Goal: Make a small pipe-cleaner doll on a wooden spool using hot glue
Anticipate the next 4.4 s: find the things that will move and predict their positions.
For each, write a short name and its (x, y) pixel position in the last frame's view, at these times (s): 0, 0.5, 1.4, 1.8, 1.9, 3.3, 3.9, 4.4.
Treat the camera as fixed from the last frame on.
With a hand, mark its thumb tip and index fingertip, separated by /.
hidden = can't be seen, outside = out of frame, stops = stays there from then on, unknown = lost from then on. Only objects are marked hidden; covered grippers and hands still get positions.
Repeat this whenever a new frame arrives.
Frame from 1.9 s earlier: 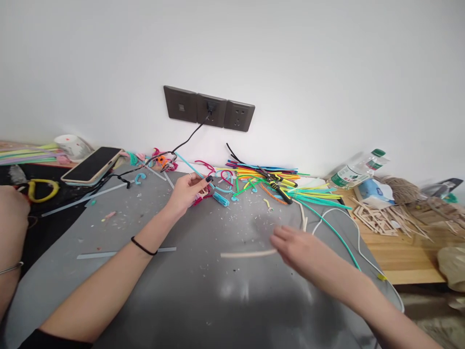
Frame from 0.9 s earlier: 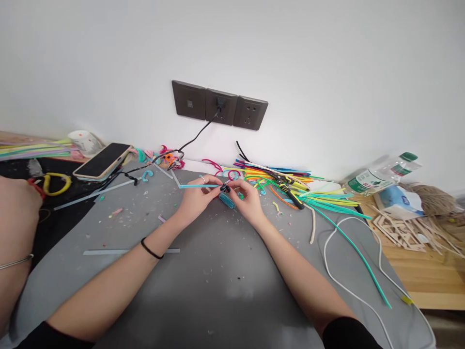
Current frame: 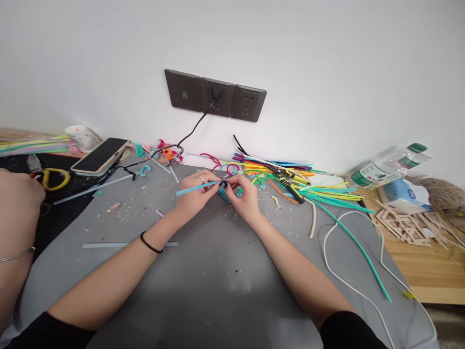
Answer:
light blue pipe cleaner: (200, 187) (193, 174) (210, 202) (205, 196) (203, 194) (198, 184) (202, 186) (206, 188)
left hand: (219, 181)/(221, 184) (217, 177)/(214, 177) (221, 187)/(221, 192) (216, 183)/(219, 187) (216, 183)/(218, 187) (214, 178)/(219, 180) (215, 180)/(221, 182) (217, 179)/(223, 178)

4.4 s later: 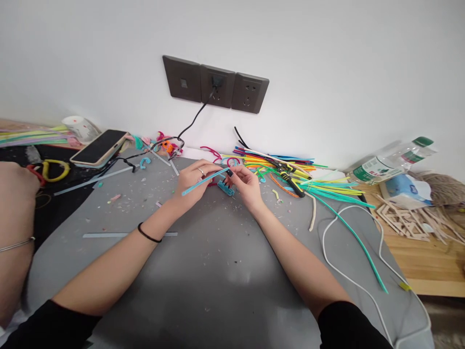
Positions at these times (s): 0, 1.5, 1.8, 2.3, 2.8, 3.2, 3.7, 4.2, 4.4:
light blue pipe cleaner: (206, 180) (211, 194) (211, 196) (207, 200) (215, 203) (216, 204) (218, 172) stops
left hand: (216, 171)/(222, 170) (220, 181)/(219, 180) (222, 180)/(218, 181) (222, 185)/(216, 186) (228, 185)/(220, 186) (227, 184)/(222, 184) (221, 172)/(216, 171) (219, 170)/(213, 169) (216, 166)/(209, 166)
right hand: (228, 171)/(227, 172) (224, 178)/(223, 182) (223, 178)/(216, 175) (221, 180)/(218, 180) (223, 178)/(222, 182) (224, 177)/(224, 182) (220, 179)/(225, 174) (221, 178)/(223, 178) (227, 173)/(229, 167)

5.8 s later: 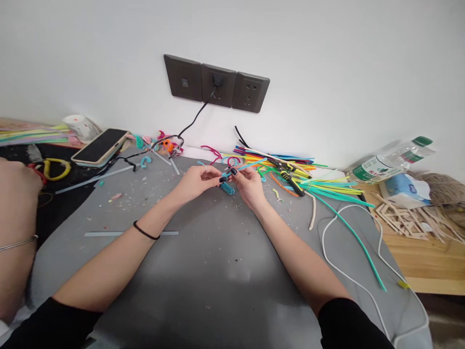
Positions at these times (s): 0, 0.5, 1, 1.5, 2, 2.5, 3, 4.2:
light blue pipe cleaner: (241, 168) (243, 172) (242, 176) (241, 179) (243, 174) (241, 171) (241, 173) (239, 170)
left hand: (227, 180)/(222, 179) (225, 169)/(221, 172) (225, 168)/(221, 172) (224, 168)/(220, 172) (225, 170)/(220, 173) (230, 183)/(221, 186) (225, 168)/(222, 175) (227, 177)/(216, 184)
right hand: (232, 170)/(231, 169) (230, 173)/(230, 172) (229, 173)/(228, 175) (230, 175)/(227, 178) (229, 172)/(227, 174) (226, 174)/(227, 177) (229, 171)/(231, 173) (226, 175)/(224, 176)

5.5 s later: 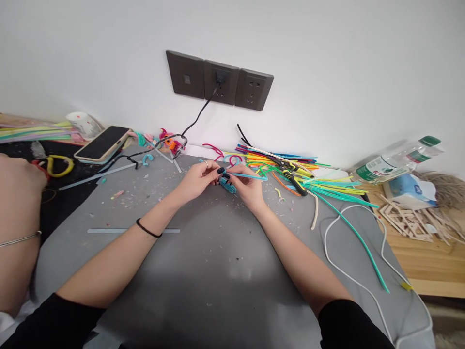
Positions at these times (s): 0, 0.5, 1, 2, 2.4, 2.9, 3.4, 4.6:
right hand: (226, 174)/(225, 174) (227, 172)/(226, 175) (229, 171)/(231, 173) (232, 172)/(233, 171) (231, 171)/(232, 170) (235, 169)/(237, 169) (231, 172)/(232, 173) (231, 171)/(230, 171)

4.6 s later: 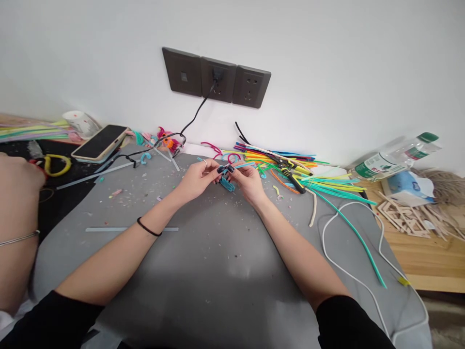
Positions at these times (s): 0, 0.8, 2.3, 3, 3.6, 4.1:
light blue pipe cleaner: (238, 167) (224, 161) (216, 162) (218, 169) (220, 172) (216, 167)
left hand: (227, 169)/(220, 175) (216, 158)/(208, 159) (215, 163)/(214, 160) (214, 167)/(218, 168) (219, 171)/(222, 173) (215, 164)/(217, 165)
right hand: (229, 168)/(228, 169) (237, 162)/(237, 160) (226, 168)/(225, 169) (227, 173)/(223, 172) (226, 173)/(228, 176) (226, 169)/(220, 166)

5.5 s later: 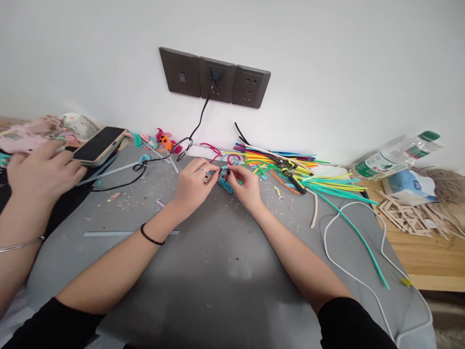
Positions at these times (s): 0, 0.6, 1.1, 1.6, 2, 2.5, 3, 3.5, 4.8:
light blue pipe cleaner: (220, 173) (222, 176) (220, 173) (218, 170) (221, 174) (218, 185) (222, 187) (221, 189) (219, 185)
left hand: (216, 169)/(218, 173) (219, 174)/(221, 179) (216, 169)/(218, 174) (214, 167)/(216, 169) (220, 173)/(224, 175) (224, 172)/(222, 176) stops
right hand: (227, 173)/(223, 171) (229, 175)/(230, 180) (228, 176)/(221, 168) (229, 172)/(222, 166) (228, 172)/(223, 173) (227, 174)/(220, 172) stops

